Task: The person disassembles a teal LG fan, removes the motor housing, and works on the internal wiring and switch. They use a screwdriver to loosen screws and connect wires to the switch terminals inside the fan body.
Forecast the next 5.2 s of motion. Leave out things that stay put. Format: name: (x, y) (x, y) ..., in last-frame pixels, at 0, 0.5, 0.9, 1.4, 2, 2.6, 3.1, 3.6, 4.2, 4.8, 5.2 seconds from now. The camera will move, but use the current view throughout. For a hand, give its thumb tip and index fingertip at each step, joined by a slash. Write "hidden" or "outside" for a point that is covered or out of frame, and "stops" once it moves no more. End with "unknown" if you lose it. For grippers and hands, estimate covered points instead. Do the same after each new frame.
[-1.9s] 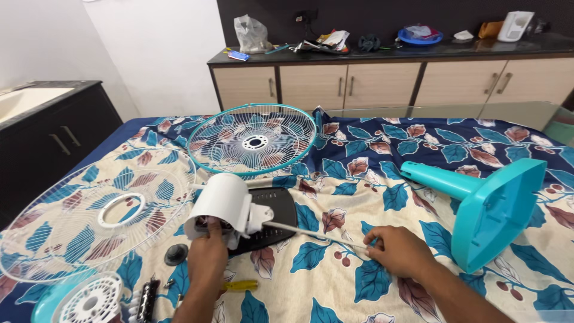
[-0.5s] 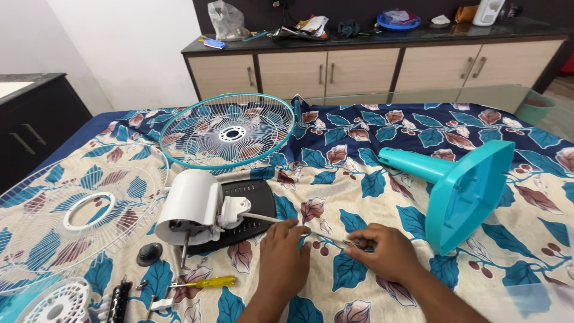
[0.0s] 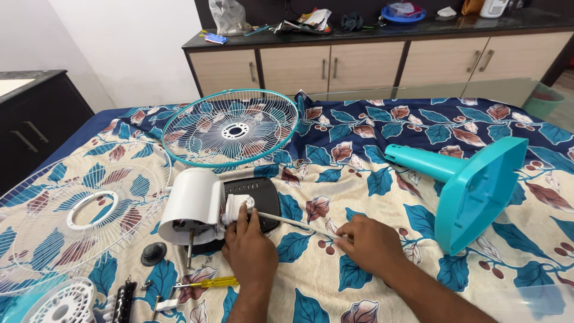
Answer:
teal fan base stand: (466, 183) (466, 183) (466, 183) (466, 183) (466, 183) (466, 183) (464, 175) (479, 177) (434, 185) (433, 187) (448, 175)
white motor cable: (300, 224) (303, 232) (302, 232) (309, 236) (322, 243) (282, 257) (251, 259) (249, 257) (246, 262) stops
left hand: (258, 237)/(253, 211) (258, 239)/(256, 213) (256, 241)/(249, 209) (256, 241)/(247, 210) (324, 246)/(316, 221) (368, 276)/(359, 271) (320, 239)/(314, 239) (310, 233)/(308, 234) (312, 235)/(308, 235) (307, 238)/(308, 233) (303, 239)/(303, 231)
right hand: (337, 243)/(340, 236) (347, 250)/(350, 251) (348, 254)/(355, 256) (365, 260)/(374, 269) (372, 272)/(375, 264) (372, 272)/(364, 268) (424, 219)/(493, 192) (515, 219)/(522, 207) (478, 218)/(554, 204) (373, 220)/(375, 216) (423, 180)/(402, 189)

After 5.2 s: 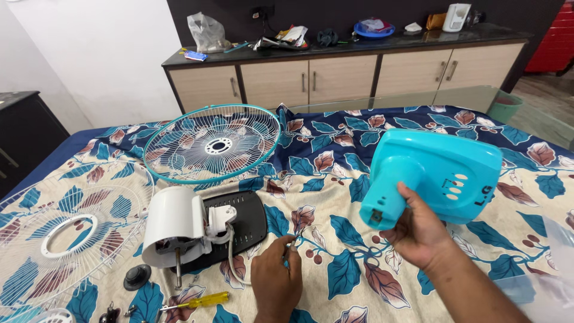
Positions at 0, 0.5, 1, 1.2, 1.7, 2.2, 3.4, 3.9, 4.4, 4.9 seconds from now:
teal fan base stand: (426, 179) (425, 172) (425, 180) (423, 184) (416, 181) stops
white motor cable: (239, 278) (250, 259) (247, 261) (246, 267) (253, 264) (264, 254) (270, 254) (272, 254) (272, 262) (272, 266)
left hand: (293, 248)/(293, 240) (316, 248)/(314, 236) (312, 231)/(310, 224) (311, 237)/(309, 234) (323, 251)/(320, 246) (334, 249)/(332, 245) (331, 251)/(331, 245) (329, 252)/(328, 250) (333, 253)/(332, 250) (339, 246)/(322, 228)
right hand: (403, 185)/(384, 194) (409, 173)/(389, 183) (386, 187)/(372, 198) (379, 199)/(365, 206) (380, 207)/(357, 212) (378, 211)/(355, 215) (378, 209)/(357, 214) (374, 219)/(361, 215) (375, 222)/(362, 217) (366, 223)/(355, 219)

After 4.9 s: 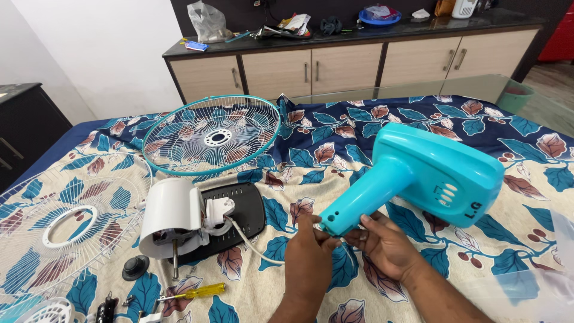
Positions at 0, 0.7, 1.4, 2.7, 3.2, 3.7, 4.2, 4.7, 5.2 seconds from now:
teal fan base stand: (417, 178) (409, 182) (409, 182) (409, 182) (413, 182) (410, 184) (410, 185) (410, 183) (374, 169)
yellow screwdriver: (198, 293) (198, 293) (220, 291) (381, 245) (370, 236) (368, 238) (368, 239) (372, 236) (362, 211)
white motor cable: (268, 259) (260, 263) (268, 265) (264, 261) (267, 258) (268, 256) (252, 243) stops
left hand: (337, 239)/(319, 221) (330, 251)/(305, 215) (212, 299)/(220, 283) (326, 247)/(311, 217) (323, 246)/(300, 212) (337, 252)/(294, 210) (314, 253)/(312, 251) (318, 247)/(312, 250) (320, 246)/(313, 248)
right hand: (365, 216)/(354, 212) (378, 225)/(388, 217) outside/(273, 295) (373, 220)/(371, 225) (365, 207)/(362, 215) (362, 208)/(360, 216) (362, 208)/(357, 215) (363, 207)/(361, 218) (351, 190)/(350, 201)

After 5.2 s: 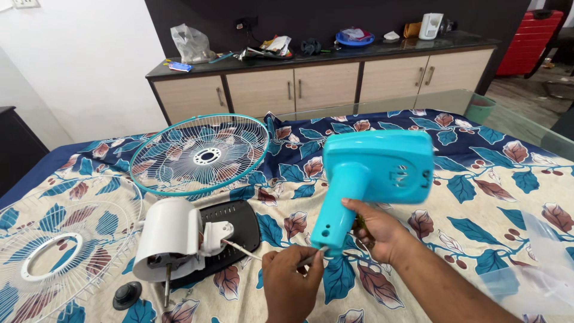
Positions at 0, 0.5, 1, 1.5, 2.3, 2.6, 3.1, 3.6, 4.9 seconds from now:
teal fan base stand: (368, 179) (324, 165) (277, 172) (284, 175) (288, 178) stops
yellow screwdriver: (358, 221) (333, 195) (329, 219) (319, 236) (327, 278) (325, 263) (325, 269) (329, 268) (336, 239)
white motor cable: (254, 257) (246, 260) (241, 266) (246, 274) (252, 272) stops
left hand: (322, 256)/(315, 260) (303, 248)/(281, 232) (286, 244)/(285, 246) (298, 258)/(289, 247) (312, 263)/(301, 255) (315, 265)/(303, 261) (313, 273)/(306, 270) (314, 264)/(304, 267) (312, 260)/(302, 255)
right hand: (346, 200)/(346, 211) (310, 193)/(309, 205) (332, 226)/(324, 220) (332, 242)/(323, 233) (330, 290)/(329, 283) (329, 273)/(328, 270) (323, 254)/(317, 262) (328, 276)/(329, 266) (340, 239)/(344, 245)

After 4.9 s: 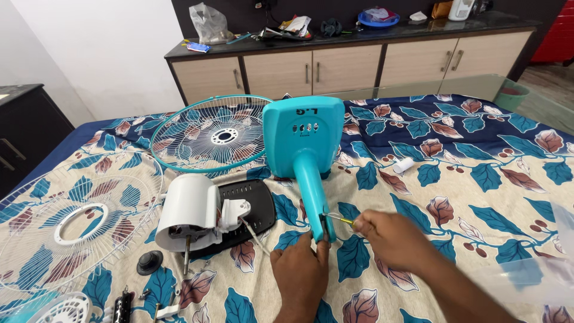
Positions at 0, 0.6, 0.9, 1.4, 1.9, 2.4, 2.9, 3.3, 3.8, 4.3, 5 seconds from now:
yellow screwdriver: (349, 222) (343, 221) (344, 216) (345, 214) (345, 215) (346, 213) (345, 213) (343, 216) (345, 215) (345, 216) (352, 208)
left hand: (325, 241)/(314, 235) (322, 240)/(309, 230) (324, 245)/(299, 221) (326, 256)/(293, 216) (325, 230)/(324, 227) (323, 233)/(319, 239) (324, 234)/(319, 242) (323, 235)/(319, 248) (325, 232)/(314, 235) (317, 241)/(307, 222) (316, 234)/(299, 214)
right hand: (354, 222)/(357, 228) (334, 211)/(324, 219) (332, 218)/(323, 217) (332, 218)/(327, 220) (333, 217)/(329, 221) (333, 215)/(324, 217) (330, 224)/(329, 218) (327, 228)/(331, 224) (330, 228)/(334, 223) (328, 225)/(333, 223) (343, 214)/(343, 218)

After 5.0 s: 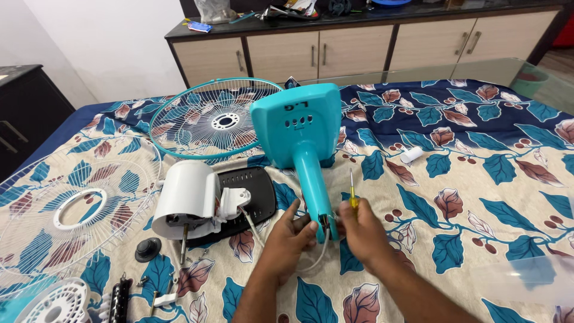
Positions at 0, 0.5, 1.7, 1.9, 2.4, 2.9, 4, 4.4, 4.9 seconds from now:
yellow screwdriver: (353, 198) (353, 216) (346, 207) stops
white motor cable: (303, 269) (303, 269) (303, 269) (303, 269) (303, 269) (303, 269) (265, 253) stops
left hand: (315, 225)/(299, 204) (329, 236)/(300, 204) (331, 244)/(303, 196) (330, 246)/(303, 199) (330, 246)/(305, 199) (330, 244)/(305, 200) (325, 222)/(305, 210) stops
right hand: (344, 205)/(344, 209) (356, 228)/(359, 207) (332, 233)/(334, 234) (331, 230)/(335, 235) (328, 221)/(340, 218) (342, 228)/(336, 217) (331, 236)/(339, 226) (335, 223)/(336, 218) (331, 233)/(337, 231)

